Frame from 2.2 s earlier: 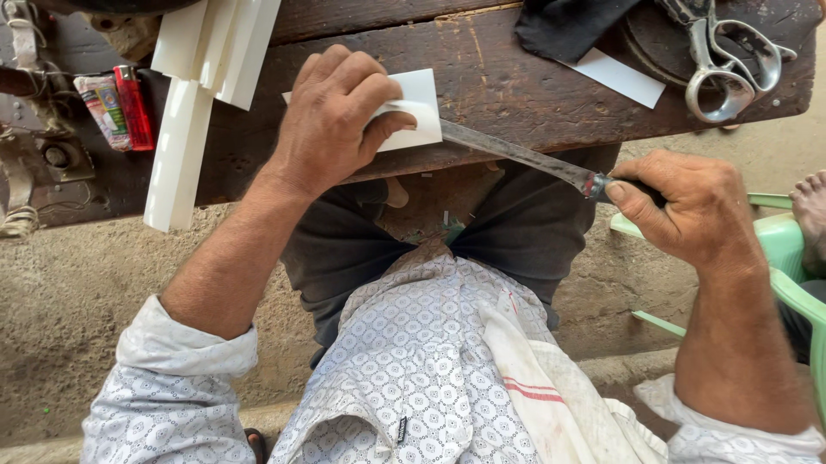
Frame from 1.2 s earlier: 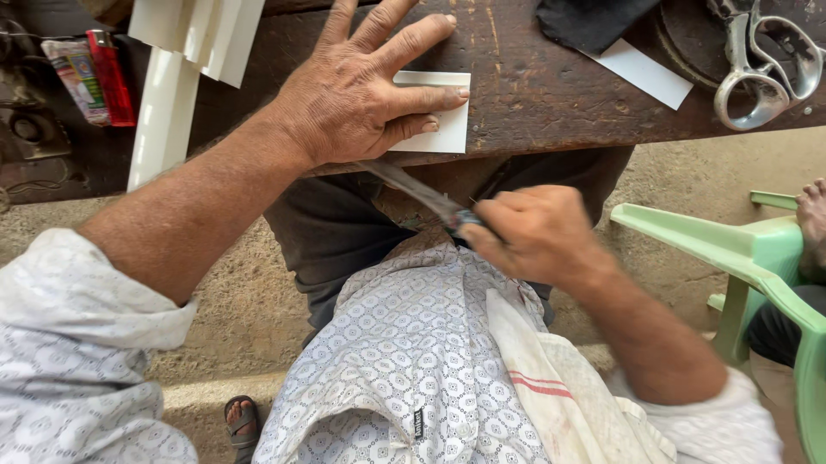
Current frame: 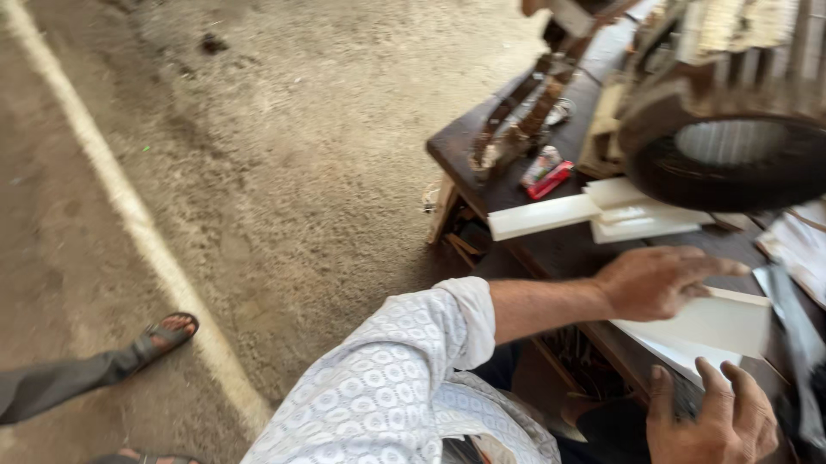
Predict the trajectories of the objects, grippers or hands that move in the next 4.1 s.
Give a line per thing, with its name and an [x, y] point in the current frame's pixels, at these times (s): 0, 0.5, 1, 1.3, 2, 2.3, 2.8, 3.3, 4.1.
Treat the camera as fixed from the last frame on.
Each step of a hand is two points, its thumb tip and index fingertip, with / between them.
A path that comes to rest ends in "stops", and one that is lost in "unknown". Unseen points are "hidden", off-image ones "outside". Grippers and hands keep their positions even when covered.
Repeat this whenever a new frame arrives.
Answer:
white insulation sheet: [703, 322] [694, 299] [689, 302] [681, 296] [685, 332] [672, 328] [679, 327] [674, 324] [656, 313]
white insulation sheet: [690, 358] [767, 321] [769, 305] stops
left hand: [739, 303]/[787, 257] [668, 280]/[704, 254] [672, 278]/[704, 240] [660, 277]/[688, 230] [649, 355]/[667, 312] [648, 362]/[660, 320] [649, 365]/[663, 315] [646, 363]/[658, 325] [638, 351]/[644, 315]
right hand: [672, 381]/[712, 382] [722, 334]/[747, 336] [742, 346]/[770, 330] [659, 331]/[710, 314] [699, 350]/[720, 324] [690, 347]/[702, 323] [711, 337]/[715, 319] [676, 329]/[713, 306] [663, 310]/[672, 291]

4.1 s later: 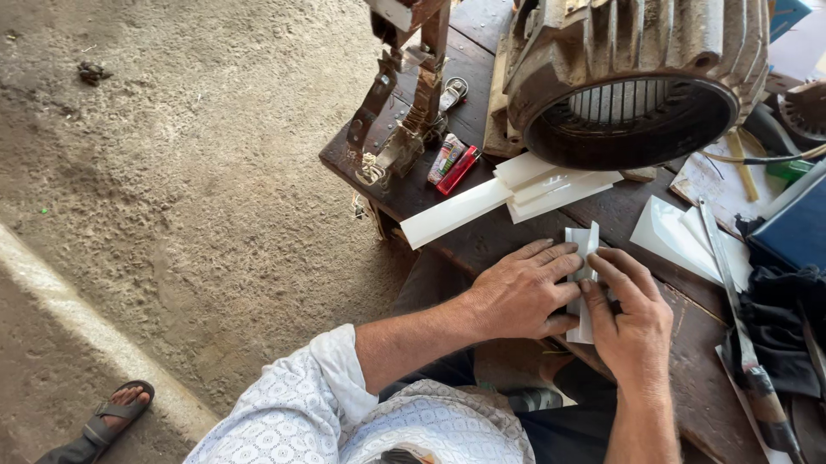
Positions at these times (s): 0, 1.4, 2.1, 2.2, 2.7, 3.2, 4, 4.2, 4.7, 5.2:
white insulation sheet: [582, 284] [580, 294] [577, 291] [576, 291] [576, 291] [575, 291] [575, 298] [576, 302] [581, 297] [576, 292]
left hand: [573, 326]/[573, 287] [569, 312]/[568, 290] [573, 317]/[570, 291] [574, 317]/[569, 292] [569, 319]/[569, 286] [569, 321]/[569, 294] [562, 319]/[556, 301] [561, 316]/[553, 301] [566, 313]/[561, 296] [571, 327]/[571, 301]
right hand: [587, 281]/[591, 260] [589, 274]/[587, 245] [582, 273]/[583, 247] [582, 274]/[583, 247] [581, 280]/[583, 247] [585, 282]/[583, 253] [589, 286]/[584, 265] [593, 299]/[588, 282] [583, 331]/[586, 317] [598, 381]/[606, 368]

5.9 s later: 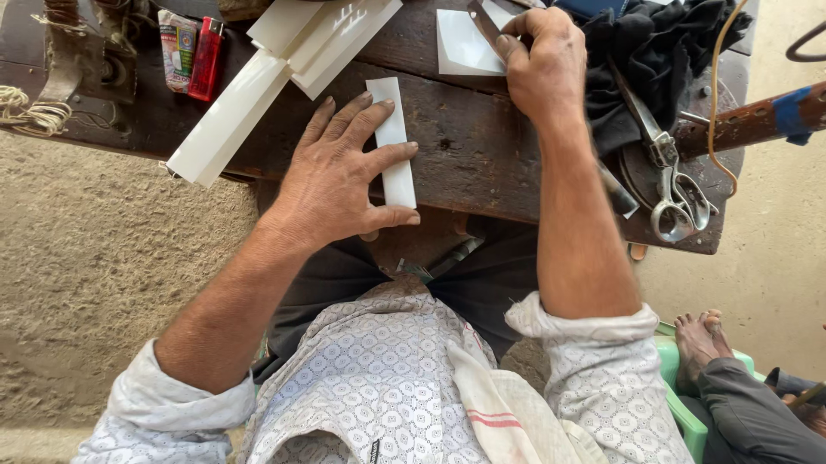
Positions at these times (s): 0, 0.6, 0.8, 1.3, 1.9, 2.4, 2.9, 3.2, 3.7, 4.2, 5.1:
long knife with taped handle: [574, 129] [490, 134] [488, 104] [492, 73] [485, 65] [514, 116] [506, 121] [503, 100] [498, 111] [516, 151] [600, 137]
white insulation sheet: [392, 144] [383, 126] [384, 131] [395, 120] [400, 132] [402, 145] [374, 135] [380, 97] [382, 103] [376, 115] [369, 97]
left hand: [419, 223]/[411, 152] [421, 210]/[384, 94] [408, 219]/[386, 104] [410, 211]/[410, 145] [411, 206]/[412, 159] [412, 211]/[411, 163] [386, 211]/[372, 127] [394, 152]/[382, 60] [361, 111]/[383, 80] [376, 144]/[383, 105] [382, 116]/[366, 79]
right hand: [495, 21]/[501, 16] [410, 160]/[422, 156] [409, 127]/[420, 124] [410, 102]/[422, 93] [399, 77]/[412, 71] [408, 81]/[413, 72] [407, 116]/[403, 103] [419, 102]/[403, 88] [406, 150]/[398, 146] [424, 188]/[410, 180] [487, 140]/[475, 135]

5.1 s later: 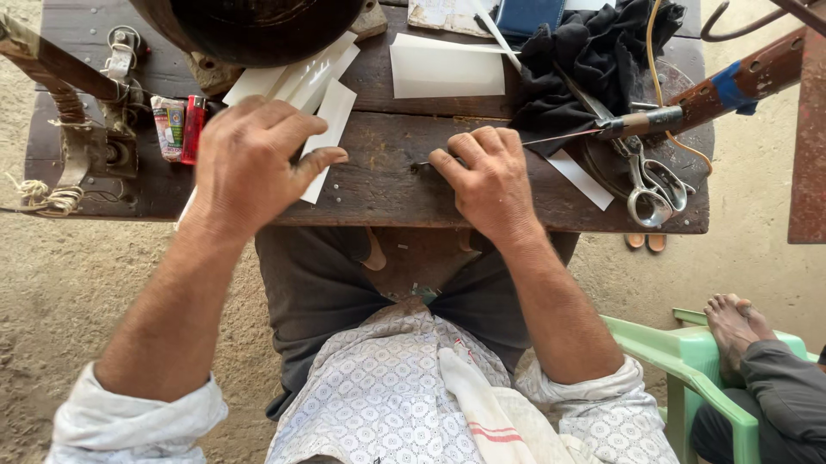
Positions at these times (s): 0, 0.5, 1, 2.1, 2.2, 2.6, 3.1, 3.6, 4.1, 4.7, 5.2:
long knife with taped handle: [549, 139] [548, 134] [560, 112] [538, 89] stops
white insulation sheet: [325, 139] [297, 125] stops
white insulation sheet: [447, 67] [453, 68] [407, 124] [406, 157] [402, 158] [395, 162] [395, 167] [397, 166] [397, 167] [396, 166] [400, 178]
left hand: [342, 154]/[322, 123] [434, 60]/outside [354, 144]/[357, 79] [391, 200]/[382, 174] [390, 202]/[379, 174] [379, 193]/[371, 168] [387, 192]/[367, 150] [393, 197]/[367, 153] [393, 197]/[368, 156] [394, 199]/[367, 154] [388, 203]/[363, 158]
right hand: [447, 159]/[435, 156] [443, 146]/[443, 142] [470, 90]/[466, 87] [408, 142]/[407, 119] [409, 138]/[400, 127] [373, 151]/[368, 129] [380, 137]/[366, 118] [386, 147]/[364, 116] [383, 144]/[363, 118] [384, 143]/[363, 117] [396, 146]/[370, 128]

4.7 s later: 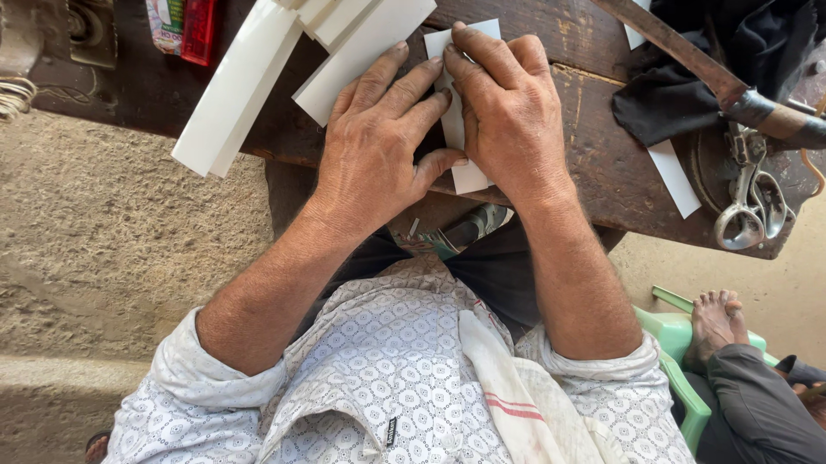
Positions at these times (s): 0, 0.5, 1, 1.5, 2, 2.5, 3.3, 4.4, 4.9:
long knife with taped handle: [703, 67] [703, 67] [703, 67] [703, 67] [703, 67] [688, 78] [629, 94] [619, 79] [631, 70]
white insulation sheet: [457, 110] [457, 128] [461, 130] [481, 126] [471, 110] [472, 113] [471, 101] [469, 104] [472, 119]
left hand: [462, 164]/[441, 100] [454, 167]/[437, 106] [453, 164]/[438, 108] [456, 163]/[437, 107] [460, 159]/[459, 120] [475, 165]/[465, 117] [469, 165]/[442, 119] [467, 171]/[430, 140] [465, 176]/[435, 137]
right hand: [466, 88]/[450, 48] [479, 96]/[456, 67] [486, 103]/[468, 92] [489, 192]/[482, 176] [538, 157]/[545, 150] outside [490, 50]/[505, 45] [480, 66]/[491, 60] [495, 22]/[505, 23]

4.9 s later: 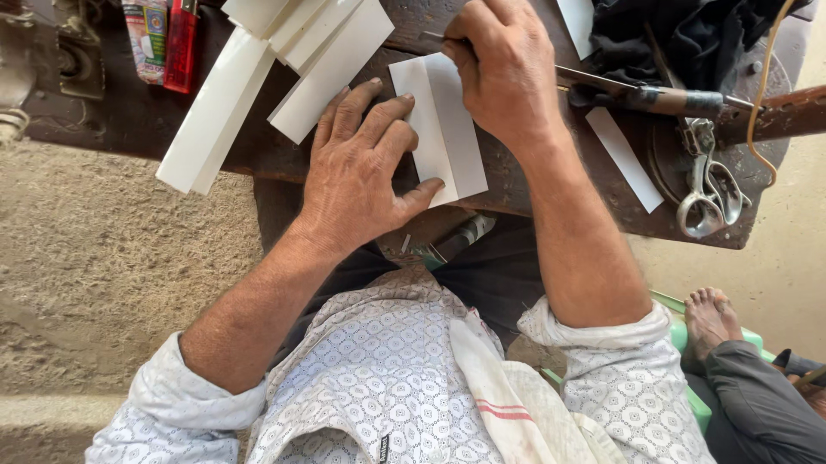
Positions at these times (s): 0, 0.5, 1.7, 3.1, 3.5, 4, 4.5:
long knife with taped handle: [578, 77] [554, 120] [599, 120] [567, 89] stops
white insulation sheet: [440, 129] [416, 102] [437, 194] [415, 122] [412, 124] [401, 132] [412, 134]
left hand: [437, 181]/[406, 147] [406, 152]/[399, 86] [400, 206]/[418, 188] [430, 164]/[400, 128] [425, 174]/[401, 124] [396, 163]/[378, 109] [401, 159]/[396, 125]
right hand: [453, 41]/[461, 41] [438, 115]/[420, 99] [498, 16]/[511, 5] [417, 97]/[418, 85] [419, 94]/[407, 73] [396, 107]/[390, 76] [419, 102]/[408, 80]

